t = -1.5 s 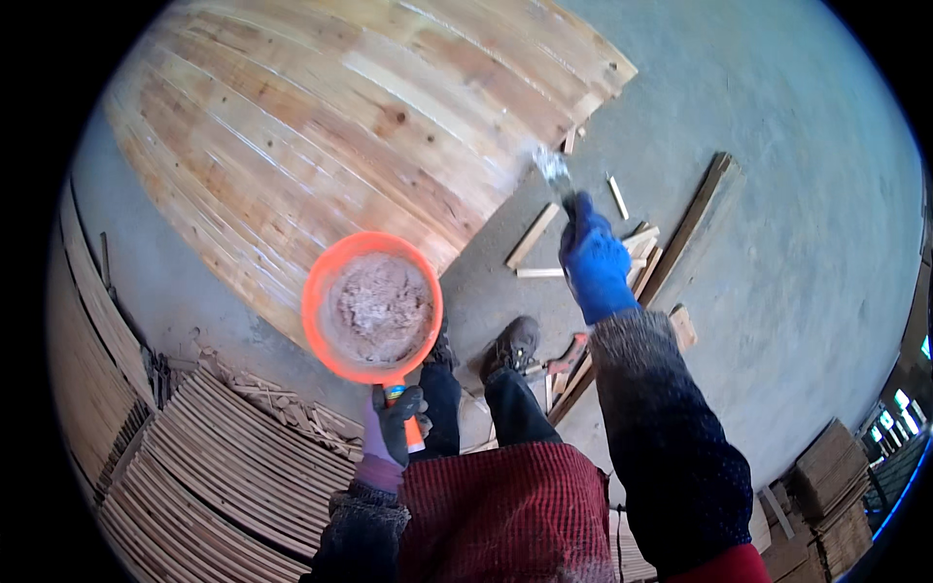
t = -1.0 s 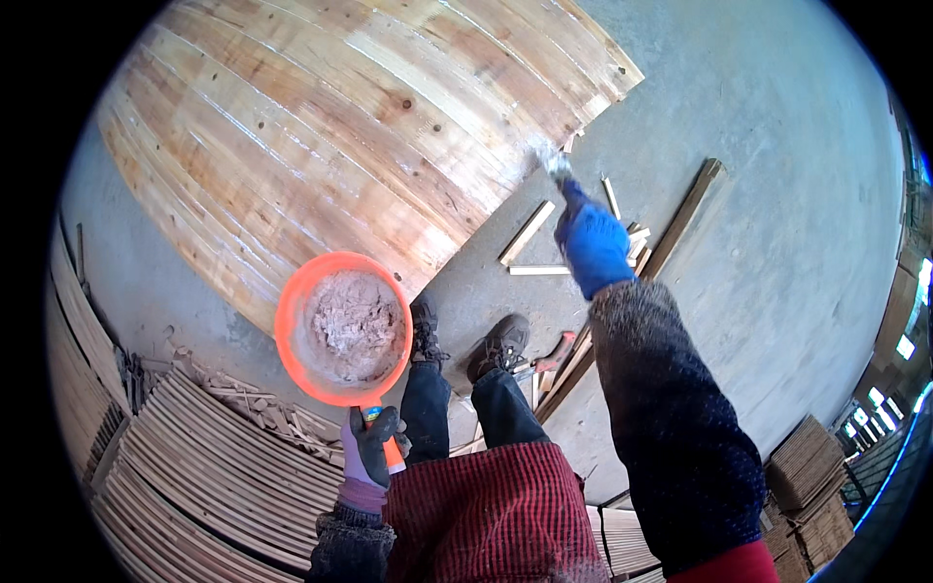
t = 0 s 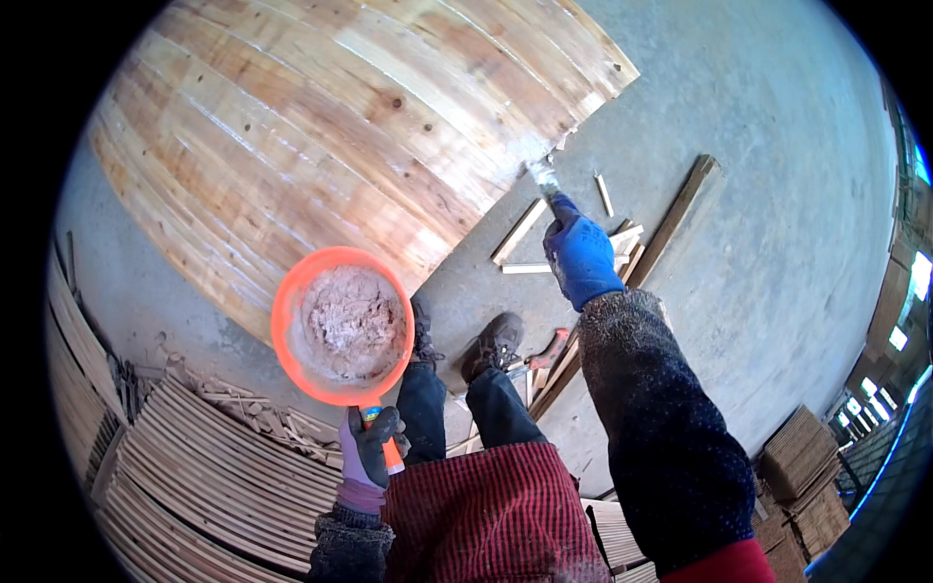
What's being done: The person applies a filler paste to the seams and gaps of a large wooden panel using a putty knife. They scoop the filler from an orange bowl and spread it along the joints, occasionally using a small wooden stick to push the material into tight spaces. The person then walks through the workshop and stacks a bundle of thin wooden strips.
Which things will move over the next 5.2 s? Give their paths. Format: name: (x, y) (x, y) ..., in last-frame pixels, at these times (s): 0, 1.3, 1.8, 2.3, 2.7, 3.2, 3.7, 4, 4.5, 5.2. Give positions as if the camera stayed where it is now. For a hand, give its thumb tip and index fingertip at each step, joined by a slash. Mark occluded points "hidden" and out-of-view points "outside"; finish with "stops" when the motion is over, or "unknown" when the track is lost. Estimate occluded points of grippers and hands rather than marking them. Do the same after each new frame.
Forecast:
orange handled bowl of filler: (343, 326) (354, 322) (351, 319) (353, 312) (352, 314) (348, 310) (344, 315) (341, 316) (332, 322) (325, 339)
putty knife: (550, 189) (564, 174) (569, 190) (556, 188) (555, 175) (540, 192) (543, 179) (557, 166) (547, 175) (535, 189)
left hand: (391, 414)/(382, 405) (392, 411)/(383, 402) (395, 409)/(385, 399) (395, 404)/(386, 398) (391, 408)/(383, 399) (391, 405)/(383, 396) (390, 410)/(382, 405) (386, 414)/(376, 404) (382, 418)/(372, 406) (376, 428)/(366, 416)
right hand: (563, 218)/(563, 193) (564, 196)/(561, 176) (578, 213)/(574, 199) (569, 210)/(557, 198) (546, 198)/(548, 184) (525, 239)/(544, 208) (545, 229)/(548, 197) (555, 209)/(558, 182) (557, 211)/(557, 189) (552, 219)/(551, 196)

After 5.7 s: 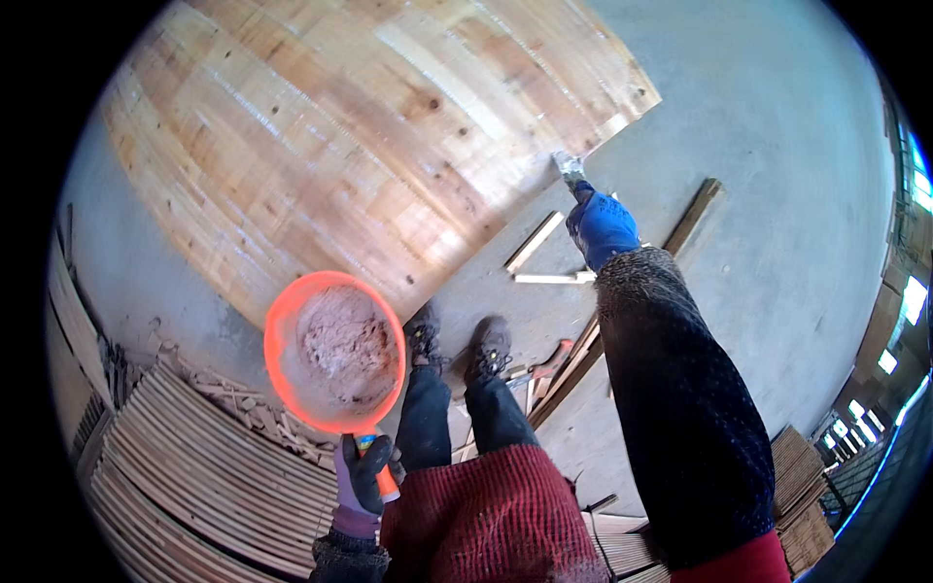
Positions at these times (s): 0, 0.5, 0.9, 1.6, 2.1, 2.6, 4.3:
orange handled bowl of filler: (334, 351) (312, 504) (252, 557) hidden hidden hidden hidden
putty knife: (574, 176) (555, 364) (498, 439) hidden hidden hidden hidden
left hand: (385, 443)/(376, 435) (373, 554)/(372, 548) (308, 581)/(309, 574) unknown
right hand: (583, 218)/(576, 194) (580, 403)/(569, 365) (538, 504)/(535, 431) unknown

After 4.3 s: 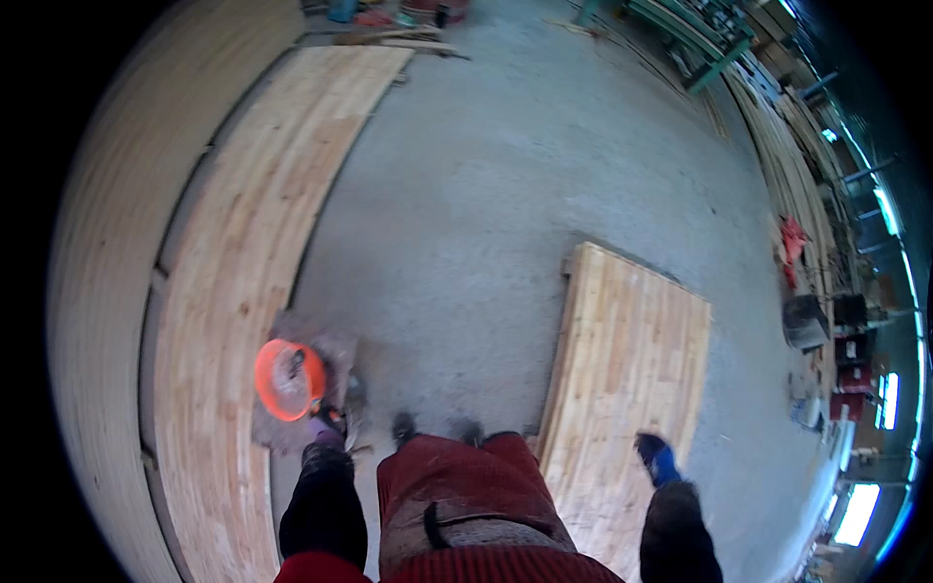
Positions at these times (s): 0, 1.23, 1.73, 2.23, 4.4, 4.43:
left hand: (361, 403)/(362, 409) (686, 99)/(685, 103) (760, 106)/(761, 109) (777, 91)/(777, 90) outside outside
right hand: (672, 443)/(666, 437) (771, 125)/(767, 123) (799, 170)/(796, 170) (793, 142)/(792, 142) (694, 6)/(694, 7) (693, 6)/(693, 6)

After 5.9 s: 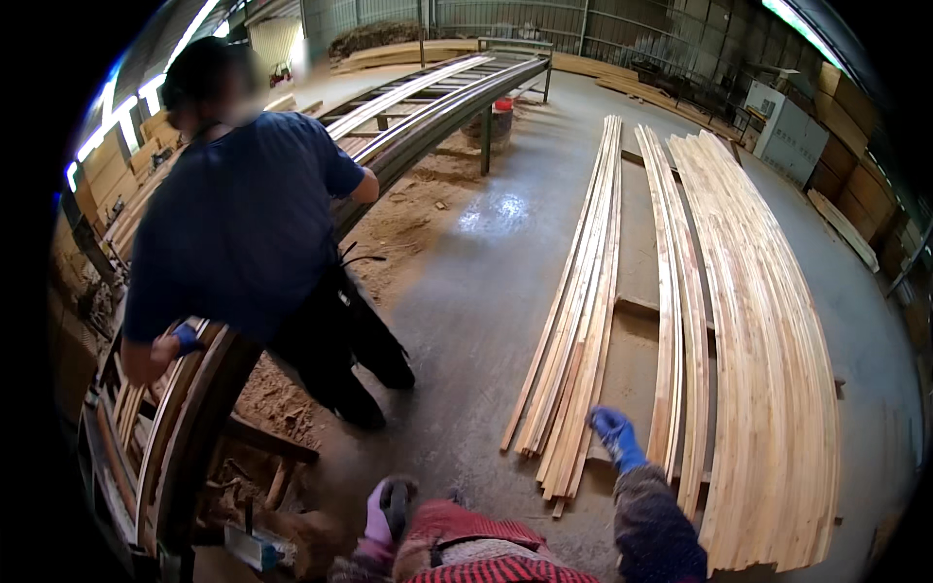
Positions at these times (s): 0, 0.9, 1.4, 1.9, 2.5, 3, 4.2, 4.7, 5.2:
bundle of thin wooden strips: hidden hidden hidden hidden hidden hidden (691, 102) (691, 102) (687, 126)
left hand: (403, 484)/(411, 486) (439, 238)/(446, 246) (520, 117)/(522, 118) (534, 94)/(535, 96) (547, 92)/(548, 93) (575, 86)/(577, 87) (676, 105)/(675, 106) (690, 120)/(689, 121) (691, 134)/(689, 135)
right hand: (596, 413)/(594, 409) (566, 170)/(566, 173) (600, 181)/(602, 183) (589, 115)/(591, 118) (595, 95)/(595, 97) (616, 100)/(616, 101) (664, 112)/(665, 113) (675, 117)/(675, 119) (685, 131)/(684, 133)

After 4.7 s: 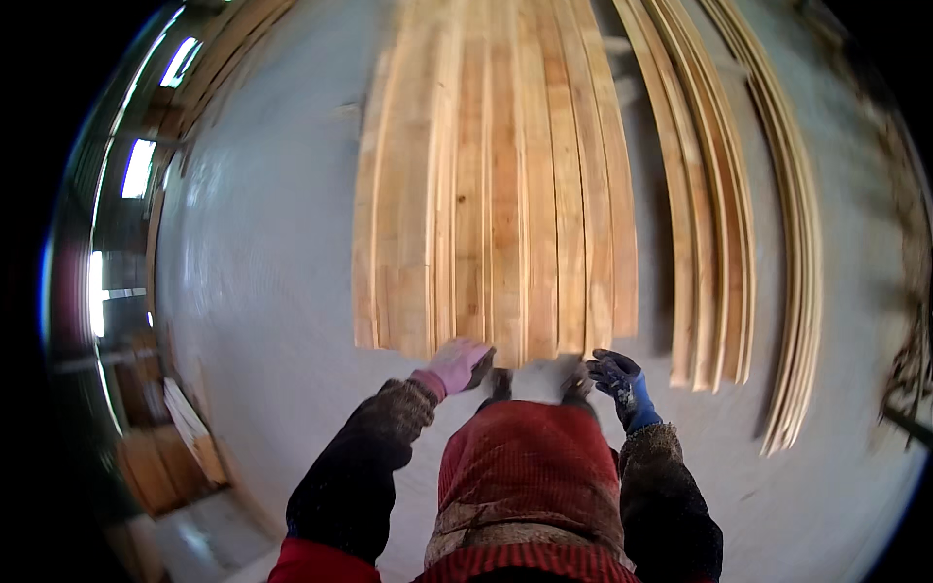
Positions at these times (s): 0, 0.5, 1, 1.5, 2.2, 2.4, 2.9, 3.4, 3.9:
bundle of thin wooden strips: (488, 204) (520, 266) (510, 284) (501, 287) (487, 277) (495, 279) (495, 288) stops
left hand: (482, 360)/(487, 349) (483, 321)/(491, 318) (492, 334)/(508, 326) (493, 345)/(514, 335) (477, 338)/(500, 329) (482, 337)/(501, 329) (493, 336)/(498, 333) stops
right hand: (610, 357)/(601, 353) (509, 371)/(515, 369) (498, 368)/(510, 372) (494, 380)/(495, 375) (495, 364)/(495, 362) (495, 363)/(497, 360) (488, 367)/(489, 363) stops

